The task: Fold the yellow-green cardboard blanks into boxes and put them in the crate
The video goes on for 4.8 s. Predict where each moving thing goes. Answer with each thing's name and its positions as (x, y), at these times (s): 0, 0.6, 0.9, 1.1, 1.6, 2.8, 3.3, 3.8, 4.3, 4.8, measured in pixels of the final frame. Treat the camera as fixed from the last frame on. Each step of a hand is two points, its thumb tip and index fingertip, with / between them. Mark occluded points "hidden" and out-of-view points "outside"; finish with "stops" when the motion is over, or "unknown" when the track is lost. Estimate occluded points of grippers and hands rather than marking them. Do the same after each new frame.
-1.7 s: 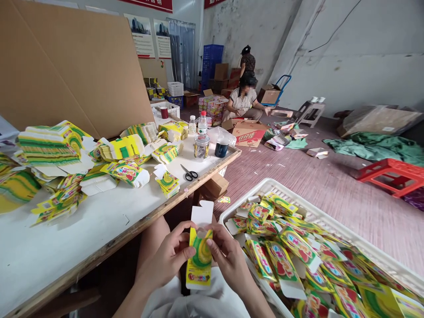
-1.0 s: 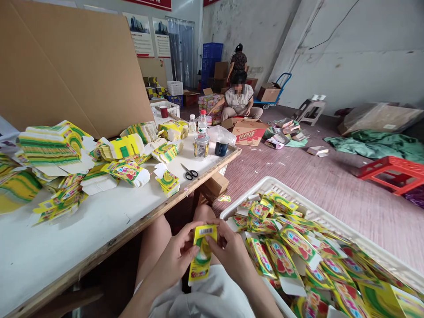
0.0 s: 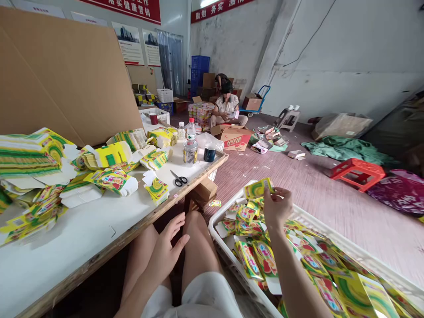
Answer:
yellow-green cardboard box: hidden hidden hidden hidden (264, 221) (231, 244) (220, 265) (210, 259) (211, 258) (209, 276)
left hand: (185, 232)/(184, 215) (168, 216)/(167, 205) (165, 213)/(165, 202) (160, 208)/(158, 196) (162, 207)/(159, 193) (187, 256)/(197, 244) (204, 256)/(212, 244) (197, 252)/(203, 242) (198, 257)/(194, 233) (202, 272)/(202, 240)
right hand: (267, 187)/(273, 188) (253, 185)/(257, 183) unknown

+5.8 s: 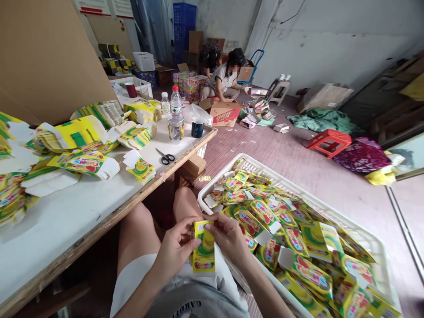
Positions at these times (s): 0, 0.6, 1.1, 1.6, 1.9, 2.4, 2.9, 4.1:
yellow-green cardboard box: (204, 246) (285, 245) (275, 251) stops
yellow-green cardboard box: (140, 169) (140, 169) (145, 171) (190, 203) (182, 231) (182, 227) (185, 235) (190, 240)
left hand: (202, 237)/(202, 220) (191, 219)/(192, 207) (154, 180)/(153, 174) (188, 240)/(191, 216) (174, 221)/(189, 209) (181, 218)/(186, 212) (183, 232)/(181, 213) (187, 237)/(188, 217)
right hand: (204, 224)/(201, 223) (283, 243)/(279, 242) (234, 218)/(232, 222) (195, 205)/(193, 206) (188, 219)/(190, 219) (186, 224)/(189, 228) (195, 227)/(193, 210) (193, 233)/(192, 216)

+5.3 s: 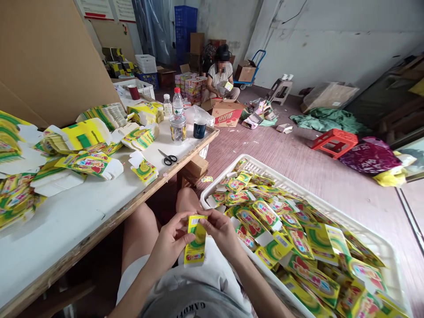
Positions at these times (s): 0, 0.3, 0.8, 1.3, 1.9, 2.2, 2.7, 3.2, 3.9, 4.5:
yellow-green cardboard box: (195, 238) (219, 220) (215, 205) stops
yellow-green cardboard box: (144, 170) (144, 170) (144, 170) (147, 175) (171, 203) (180, 213) (180, 232) (185, 224) (197, 244) (195, 240)
left hand: (195, 232)/(193, 214) (193, 225)/(190, 204) (157, 186)/(150, 174) (156, 183)/(150, 174) (175, 231)/(186, 223) (185, 242)/(189, 222) (174, 235)/(188, 212) (184, 218)/(182, 212) (188, 235)/(184, 209) (192, 235)/(194, 214)
right hand: (199, 217)/(193, 215) (217, 204)/(209, 203) (224, 208)/(218, 204) (195, 217)/(188, 218) (190, 203)/(184, 207) (194, 215)/(195, 214) (189, 223)/(188, 225) (189, 224)/(192, 231) (200, 220)/(195, 228) (200, 228)/(197, 218)

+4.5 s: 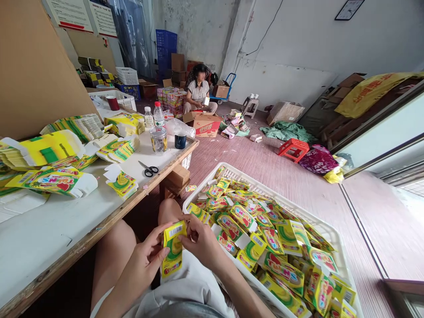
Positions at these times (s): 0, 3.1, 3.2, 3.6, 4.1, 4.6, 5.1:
yellow-green cardboard box: (172, 250) (211, 249) (230, 242) (249, 253) (248, 259) stops
yellow-green cardboard box: (122, 184) (122, 184) (122, 184) (122, 184) (122, 184) (122, 181) (181, 212)
right hand: (181, 239)/(178, 229) (200, 234)/(193, 220) (218, 228)/(208, 218) (243, 242)/(240, 237) (243, 235)/(240, 240) (206, 230)/(204, 236) (186, 212)/(183, 212)

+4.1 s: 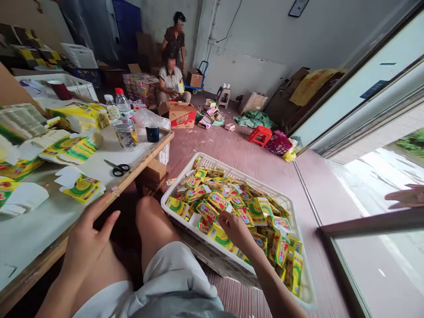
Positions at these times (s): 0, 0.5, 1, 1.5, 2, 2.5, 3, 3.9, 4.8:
yellow-green cardboard box: (82, 187) (70, 188) (132, 217) (104, 272) (119, 256) (123, 250) (133, 245) (129, 265) (147, 257)
left hand: (119, 211)/(111, 193) (94, 197)/(96, 192) (145, 252)/(159, 238) (134, 242)/(152, 216) (137, 245)/(151, 220) (141, 231)/(149, 220) (143, 234)/(136, 215) (142, 248)/(146, 225) (154, 245)/(157, 220)
right hand: (220, 219)/(217, 223) (184, 222)/(183, 228) (159, 209)/(158, 209) (148, 231)/(152, 229) (147, 236)/(150, 225) (148, 238)/(153, 229) (158, 230)/(159, 215) (159, 238)/(152, 224) (166, 236)/(161, 222)

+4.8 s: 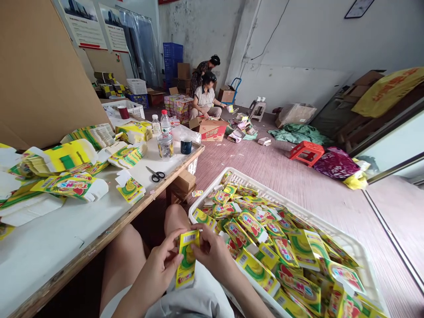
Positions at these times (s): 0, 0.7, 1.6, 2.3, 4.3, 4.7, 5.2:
yellow-green cardboard box: (131, 188) (131, 188) (131, 189) (177, 208) (185, 256) stops
left hand: (183, 252)/(187, 228) (184, 240)/(186, 219) (134, 204)/(132, 196) (166, 238)/(177, 227) (175, 246)/(169, 221) (179, 244)/(179, 227) (180, 241)/(179, 225)

